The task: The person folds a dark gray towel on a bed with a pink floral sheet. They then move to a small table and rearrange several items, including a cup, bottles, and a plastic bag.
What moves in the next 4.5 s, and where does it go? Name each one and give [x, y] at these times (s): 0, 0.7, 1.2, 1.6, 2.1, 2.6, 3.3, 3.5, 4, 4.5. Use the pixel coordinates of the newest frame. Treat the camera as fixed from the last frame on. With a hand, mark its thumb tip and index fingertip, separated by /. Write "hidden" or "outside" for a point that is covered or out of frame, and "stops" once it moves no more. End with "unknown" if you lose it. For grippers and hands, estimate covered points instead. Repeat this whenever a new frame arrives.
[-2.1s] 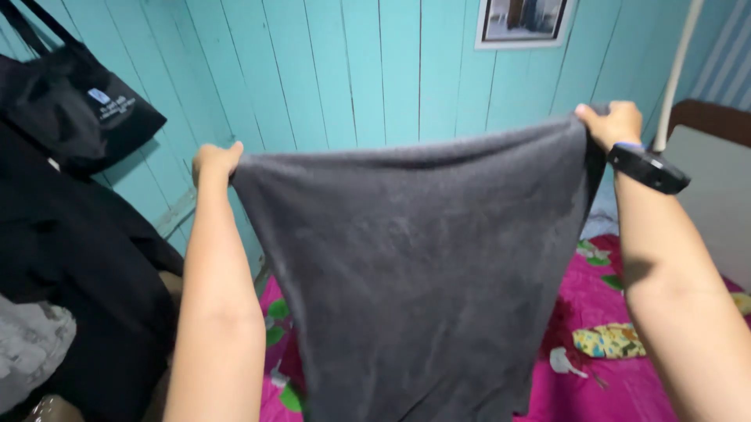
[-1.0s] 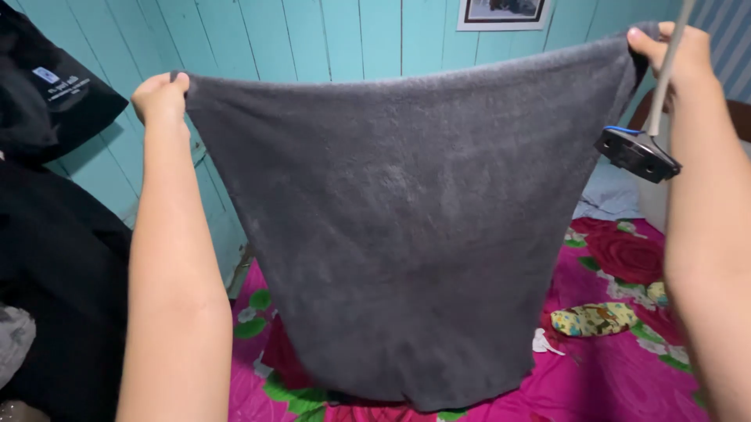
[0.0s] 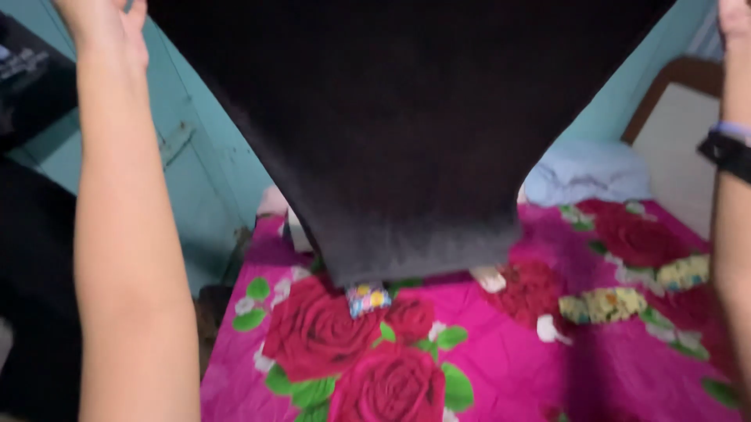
dark gray towel: [405, 117] [418, 340] [409, 299] [416, 306] [415, 308] [433, 350] [373, 360] [374, 355] [382, 351] [348, 190]
left hand: outside [270, 407]/[272, 403] [302, 250]/[277, 255] [349, 309]/[321, 300] [333, 354]/[340, 356] outside outside outside/[356, 418] [373, 376]/[344, 378] [354, 218]/[337, 211]
right hand: outside [619, 365]/[612, 368] [486, 235]/[508, 227] [467, 288]/[480, 268] [489, 340]/[487, 346] [550, 369]/[538, 371] outside/[343, 392] [375, 406]/[366, 368] [381, 302]/[370, 288] [432, 160]/[445, 145]

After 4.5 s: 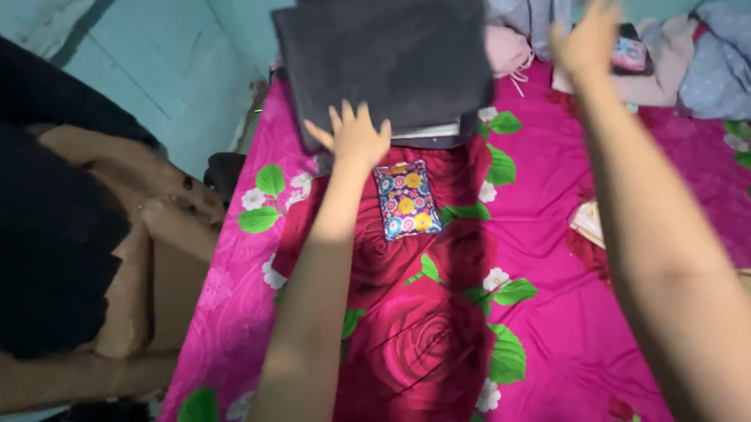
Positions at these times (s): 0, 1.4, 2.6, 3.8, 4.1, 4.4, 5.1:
dark gray towel: [385, 64] [396, 111] stops
crumpled white tissue: [665, 332] [665, 332] [546, 303] outside outside outside outside
cream tissue packet: [586, 222] [586, 222] [586, 222] [407, 267] [361, 212] [324, 216] [324, 216]
left hand: [388, 125]/[360, 103] [476, 379]/[477, 341] [544, 294]/[529, 281] [394, 395]/[398, 387] outside/[332, 418] outside outside
right hand: [558, 28]/outside [632, 380]/[653, 359] [564, 316]/[558, 307] [418, 326]/[426, 288] [376, 261]/[373, 232] outside outside

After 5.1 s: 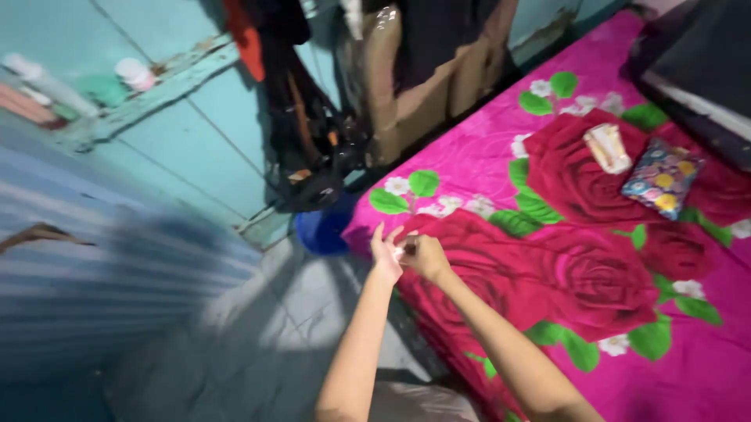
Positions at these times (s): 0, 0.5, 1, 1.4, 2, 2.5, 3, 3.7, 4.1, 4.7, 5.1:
crumpled white tissue: [401, 250] [332, 251] hidden hidden hidden hidden hidden hidden hidden hidden hidden
left hand: [379, 227]/[404, 228] [284, 261]/[287, 260] [335, 232]/[344, 230] [505, 359]/[515, 363] outside outside outside outside outside outside outside
right hand: [402, 266]/[398, 250] [338, 262]/[347, 251] [366, 254]/[363, 251] [495, 397]/[496, 385] outside outside outside outside outside outside outside

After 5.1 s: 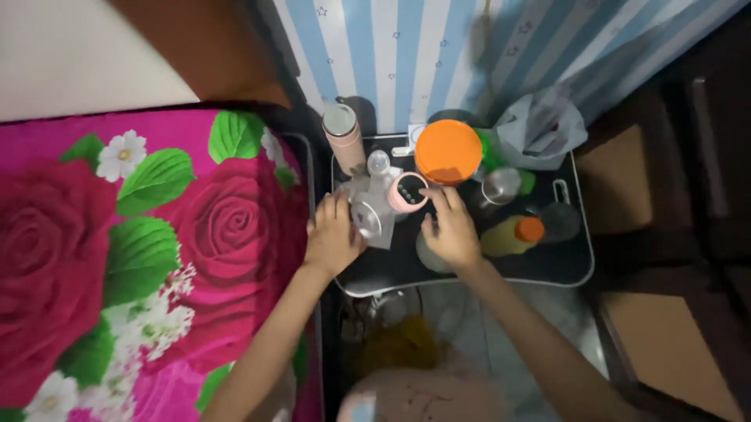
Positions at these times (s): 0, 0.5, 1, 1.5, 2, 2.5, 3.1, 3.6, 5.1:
pink breast pump: [394, 202] [391, 185] [386, 178] [387, 184] [393, 214] [394, 218] [402, 216] stops
clear jar with orange lid: [447, 157] [447, 157] [447, 157] [447, 157] [447, 157] [447, 157] [447, 157] [439, 154] [422, 141]
left hand: [360, 235]/[345, 197] [354, 226]/[352, 198] [347, 185]/[343, 162] [330, 206]/[349, 181] [322, 206]/[335, 192] [342, 209]/[344, 189] [399, 219]/[398, 180] [413, 226]/[395, 192] [411, 229]/[394, 193]
right hand: [427, 218]/[424, 192] [393, 210]/[410, 163] [394, 196]/[389, 151] [402, 203]/[385, 168] [415, 231]/[383, 202] [416, 230]/[378, 200] [427, 234]/[411, 189] [416, 158]/[458, 104] [402, 143]/[433, 94]

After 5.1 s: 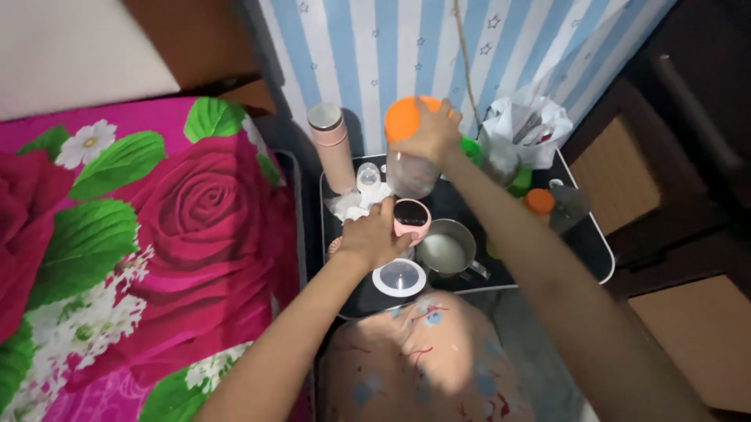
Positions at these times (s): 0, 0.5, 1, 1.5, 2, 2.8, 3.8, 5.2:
pink breast pump: [406, 236] [418, 226] [423, 234] [447, 274] [455, 268] [449, 274] [395, 147] [429, 45]
clear jar with orange lid: [414, 148] [416, 149] [416, 152] [407, 129] stops
steel cup of milk: [446, 249] [446, 249] [446, 249] [446, 249] [452, 260] [474, 260] [456, 237] [456, 237]
left hand: [413, 239]/[390, 202] [416, 237]/[392, 200] [416, 242]/[393, 207] [422, 259]/[397, 199] [434, 265]/[401, 205] [436, 266]/[399, 213] [367, 124]/[341, 106] [357, 267]/[354, 208]
right hand: [392, 149]/[420, 95] [392, 163]/[417, 109] [387, 168]/[418, 115] [551, 180]/[554, 165] [456, 306]/[503, 229] [466, 288]/[508, 225] [392, 174]/[398, 159] [404, 84]/[424, 63]

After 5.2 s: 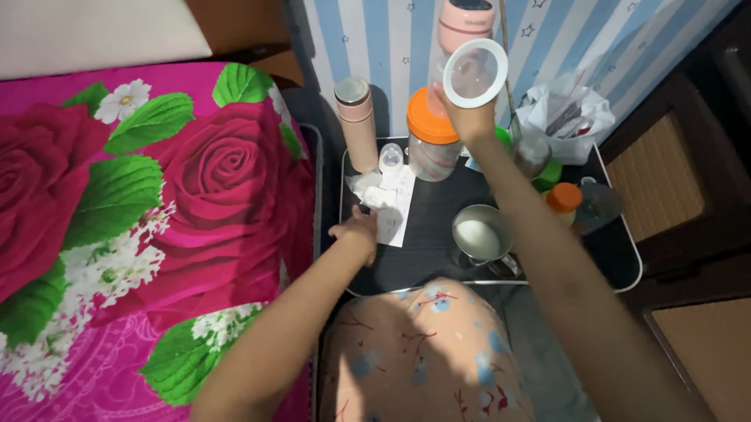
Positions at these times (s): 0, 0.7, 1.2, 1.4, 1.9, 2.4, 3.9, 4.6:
pink breast pump: [468, 53] [457, 73] stops
round pink ribbed lid: [352, 232] hidden hidden hidden [385, 205] [393, 223] [406, 224] [406, 224]
small white tissue wad: [377, 196] [376, 203] [381, 228] [384, 239] [390, 272] [456, 340] [642, 193] [579, 147]
white plastic bag with contents: [564, 121] [564, 121] [564, 121] [564, 121] [564, 121] [564, 121] [564, 121] [548, 130]
left hand: [370, 268]/[372, 208] [361, 266]/[367, 224] [361, 238]/[356, 223] [351, 226]/[348, 215] [392, 208]/[375, 185] [397, 215]/[381, 204] [464, 224]/[453, 207] [458, 216]/[449, 197]
right hand: [435, 86]/[458, 66] [376, 218]/[363, 195] [390, 240]/[389, 237] [397, 241]/[393, 234] [392, 273]/[389, 267] [453, 342]/[443, 326] [615, 184]/[626, 177] [577, 116]/[576, 121]

